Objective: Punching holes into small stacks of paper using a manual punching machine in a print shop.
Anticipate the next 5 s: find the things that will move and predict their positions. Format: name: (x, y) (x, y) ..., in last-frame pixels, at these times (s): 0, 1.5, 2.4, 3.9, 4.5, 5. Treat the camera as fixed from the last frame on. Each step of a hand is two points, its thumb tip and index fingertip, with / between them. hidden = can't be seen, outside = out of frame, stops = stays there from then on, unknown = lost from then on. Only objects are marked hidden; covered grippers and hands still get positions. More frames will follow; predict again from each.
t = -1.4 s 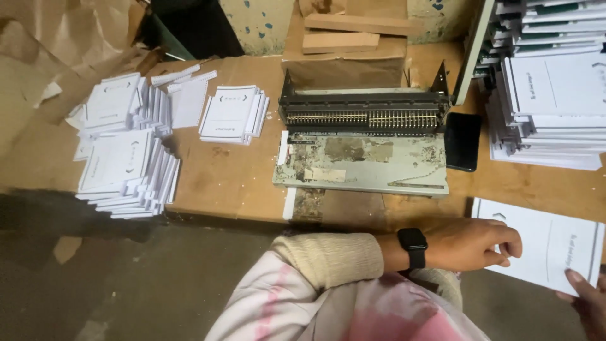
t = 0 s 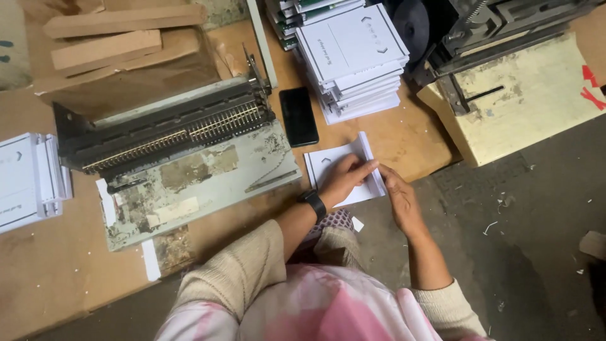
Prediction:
punching machine lever: (260, 38) (260, 38) (260, 38) hidden (313, 94) (262, 17)
paper batch with printed cover: (348, 169) (290, 178) (186, 171) (157, 182) (157, 182) (162, 180)
left hand: (378, 160)/(366, 168) (301, 218)/(301, 219) (198, 191)/(199, 184) (166, 202)/(165, 189) (167, 206)/(164, 191) (161, 204)/(168, 184)
right hand: (391, 176)/(373, 165) (338, 189)/(344, 171) (232, 163)/(234, 150) unknown

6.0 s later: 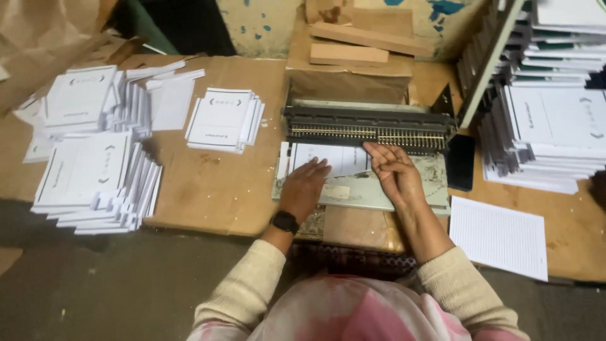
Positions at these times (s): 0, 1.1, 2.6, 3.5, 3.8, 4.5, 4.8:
paper batch with printed cover: (329, 159) (220, 199) stops
batch of lined paper: hidden hidden (500, 232) (496, 234) (501, 236) (523, 247) (409, 196)
stack of lined paper: (498, 237) hidden (507, 231) (513, 231) (519, 232) (487, 226) (487, 226)
left hand: (325, 178)/(330, 168) (209, 213)/(199, 220) (534, 243)/(515, 242) (535, 244)/(516, 248) (529, 242)/(516, 247) (515, 284)/(521, 283) (413, 239)/(418, 233)

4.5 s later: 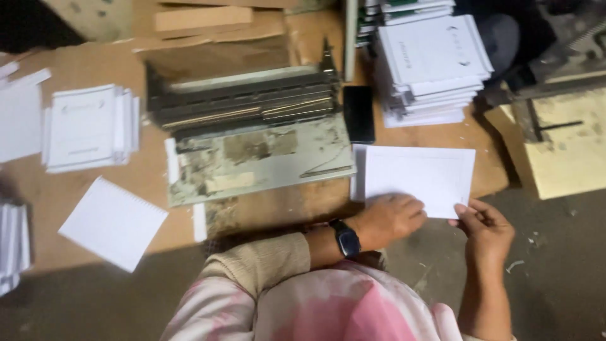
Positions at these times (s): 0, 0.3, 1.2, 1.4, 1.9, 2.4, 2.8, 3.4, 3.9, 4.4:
punching machine lever: (351, 33) (351, 33) (351, 33) (351, 33) (351, 33) (374, 15) (382, 115) outside (349, 20) (349, 20)
batch of lined paper: (419, 182) (313, 161) (250, 144) (238, 146) (227, 150) (230, 149) (228, 151) (229, 150) (229, 150) (226, 146)
left hand: (414, 219)/(419, 217) (318, 205)/(323, 198) (245, 167)/(248, 160) (240, 169)/(240, 160) (235, 170)/(232, 160) (232, 170)/(231, 161) (232, 172)/(230, 162) (234, 172)/(231, 162) (232, 172)/(228, 163) (225, 170)/(228, 166)
right hand: (458, 207)/(464, 201) (359, 178)/(364, 169) (283, 143)/(285, 135) (272, 140)/(275, 134) (257, 138)/(278, 136) outside (395, 166)/(423, 149) outside (286, 135)/(283, 122) (284, 146)/(279, 123)

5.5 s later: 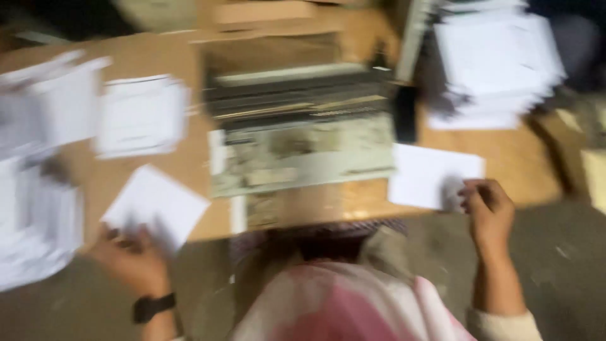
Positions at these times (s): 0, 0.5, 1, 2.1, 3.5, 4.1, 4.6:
batch of lined paper: hidden (433, 176) (443, 175) (442, 179) (285, 140) (265, 141) (267, 142)
left hand: (141, 228)/(121, 224) (450, 196)/(456, 186) (479, 179)/(459, 178) (462, 212)/(467, 197) (290, 160)/(288, 152) (272, 164)/(268, 154) (270, 163)/(268, 154)
right hand: (468, 190)/(465, 187) (476, 204)/(473, 210) (469, 211)/(481, 213) (484, 207)/(491, 203) (325, 139)/(327, 128) (301, 144)/(313, 132) unknown

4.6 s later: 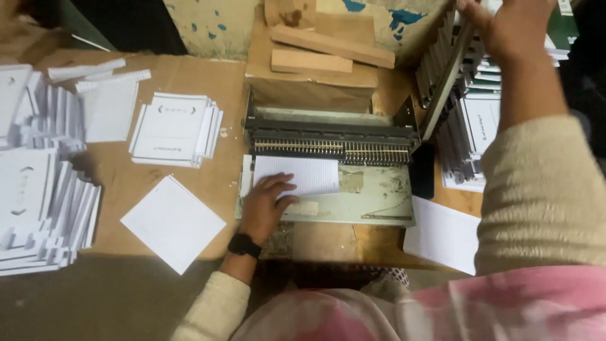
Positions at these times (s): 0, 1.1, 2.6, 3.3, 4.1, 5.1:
batch of lined paper: (296, 176) (294, 178) (295, 172) (175, 219) (169, 221) (169, 221)
left hand: (297, 196)/(296, 187) (294, 198)/(293, 188) (286, 197)/(287, 191) (153, 236)/(143, 240) (459, 248)/(464, 242) (472, 237)/(458, 237)

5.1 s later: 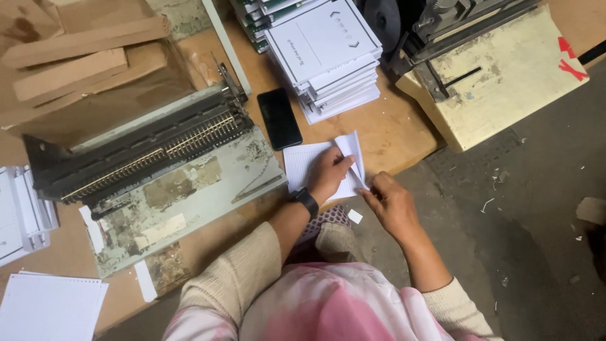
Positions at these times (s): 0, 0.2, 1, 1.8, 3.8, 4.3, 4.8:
punching machine lever: (225, 43) (225, 43) (225, 43) (225, 43) hidden (298, 128) hidden
batch of lined paper: (329, 168) (333, 168) (245, 182) (193, 192) (142, 202) stops
stack of lined paper: (324, 171) (326, 172) (305, 182) stops
left hand: (354, 157)/(346, 162) (359, 159)/(349, 163) (261, 226)/(260, 218) (202, 221)/(204, 213) (146, 225)/(144, 213) stops
right hand: (361, 193)/(370, 188) (366, 189)/(375, 176) (298, 184)/(301, 169) (238, 180)/(241, 166) unknown

